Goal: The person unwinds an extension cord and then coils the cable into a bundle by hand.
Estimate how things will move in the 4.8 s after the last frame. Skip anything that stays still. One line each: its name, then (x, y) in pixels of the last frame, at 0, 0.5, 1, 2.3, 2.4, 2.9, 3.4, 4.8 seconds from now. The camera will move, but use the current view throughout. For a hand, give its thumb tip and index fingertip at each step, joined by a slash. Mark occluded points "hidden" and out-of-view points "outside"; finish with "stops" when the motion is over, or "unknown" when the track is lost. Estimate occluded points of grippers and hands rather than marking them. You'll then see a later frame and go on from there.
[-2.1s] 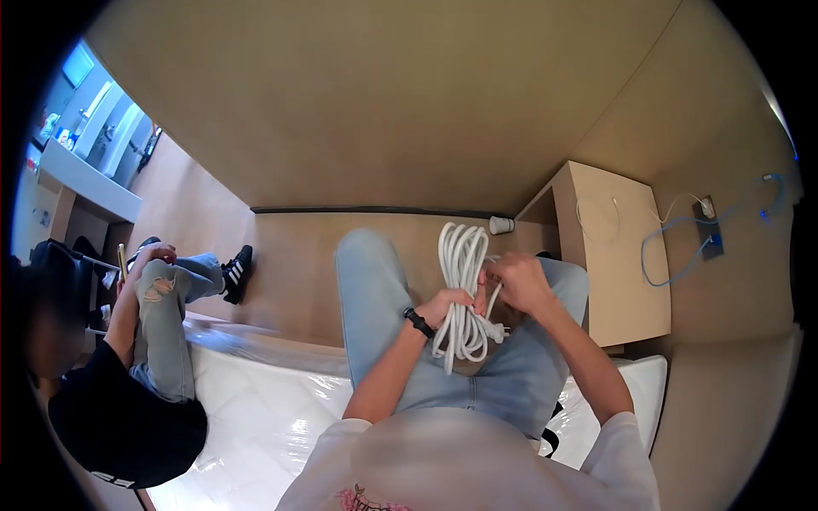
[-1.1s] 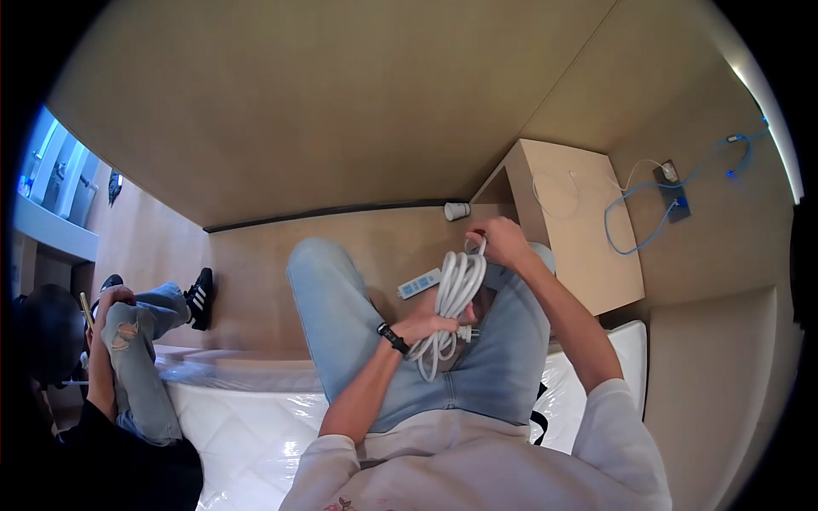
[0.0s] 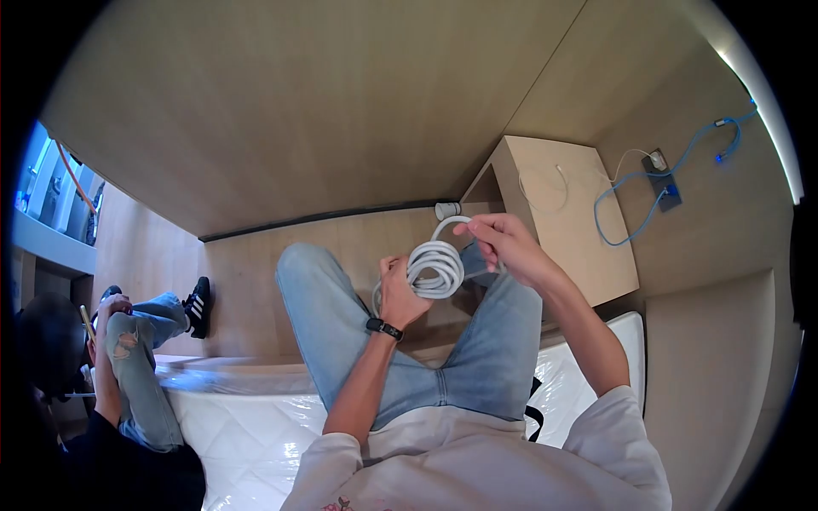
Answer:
white extension cord with power strip: (431, 272) (437, 272) (431, 274) (440, 279) (444, 281) (410, 276) (445, 289) (434, 295)
left hand: (435, 284)/(417, 265) (444, 293)/(434, 270) (442, 301)/(435, 272) (447, 302)/(433, 263) (447, 305)/(433, 266) (433, 274)/(415, 251) (451, 301)/(435, 271) (437, 296)/(437, 279)
right hand: (471, 223)/(458, 234) (462, 241)/(449, 240) (452, 275)/(455, 239) (471, 241)/(462, 232) (470, 235)/(461, 231) (432, 271)/(428, 247) (470, 239)/(461, 233) (427, 359)/(421, 346)

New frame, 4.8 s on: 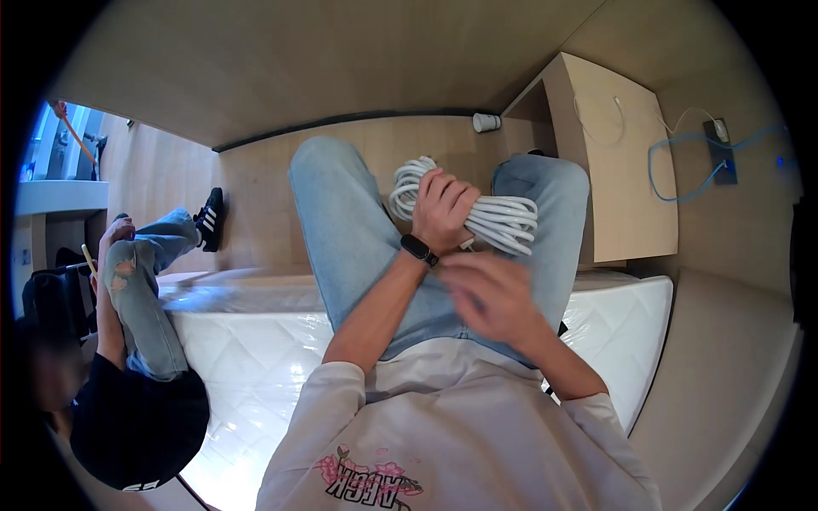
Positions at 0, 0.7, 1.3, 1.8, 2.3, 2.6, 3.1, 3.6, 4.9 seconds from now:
white extension cord with power strip: (470, 211) (473, 211) (473, 209) (481, 205) (434, 178) (446, 183) (442, 186) (393, 199) (459, 225)
left hand: (474, 212)/(477, 192) (475, 212)/(477, 191) (479, 204)/(470, 182) (487, 218)/(475, 184) (451, 181)/(451, 168) (444, 172)/(466, 167) (455, 191)/(460, 177) (361, 164)/(409, 140) (468, 214)/(493, 199)
right hand: (456, 291)/(451, 274) (502, 263)/(506, 258) (527, 204)/(519, 202) (518, 196)/(518, 177) (443, 242)/(457, 187) (450, 237)/(461, 192) (457, 241)/(476, 189) (471, 264)/(467, 250) (497, 180)/(494, 172)

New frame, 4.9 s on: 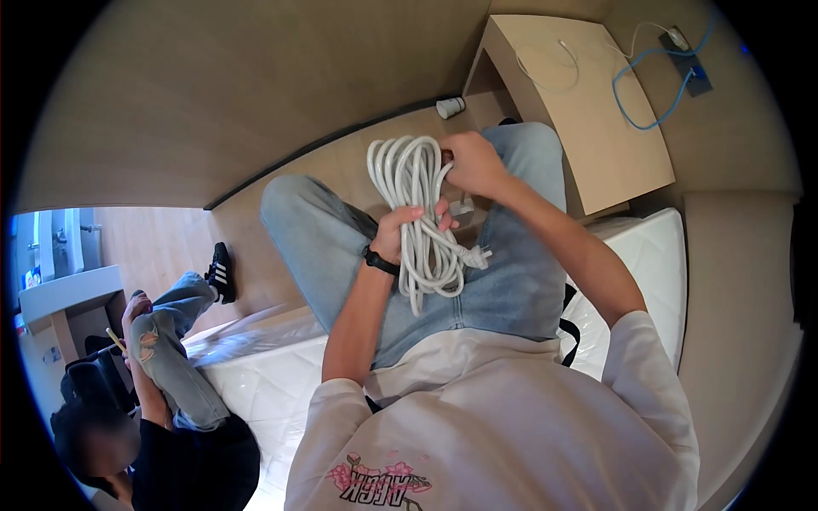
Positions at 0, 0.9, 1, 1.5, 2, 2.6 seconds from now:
white extension cord with power strip: (419, 222) (391, 185) (389, 186) (373, 193) (381, 193) (305, 267)
left hand: (417, 210)/(444, 186) (416, 195)/(375, 154) (410, 193)/(368, 155) (396, 192)/(382, 169) (411, 210)/(399, 168) (237, 266)/(275, 196)
right hand: (447, 166)/(443, 159) (415, 117)/(423, 130) (404, 128)/(407, 126) (384, 232)/(392, 162) (394, 249)/(412, 179) (491, 240)/(480, 207)

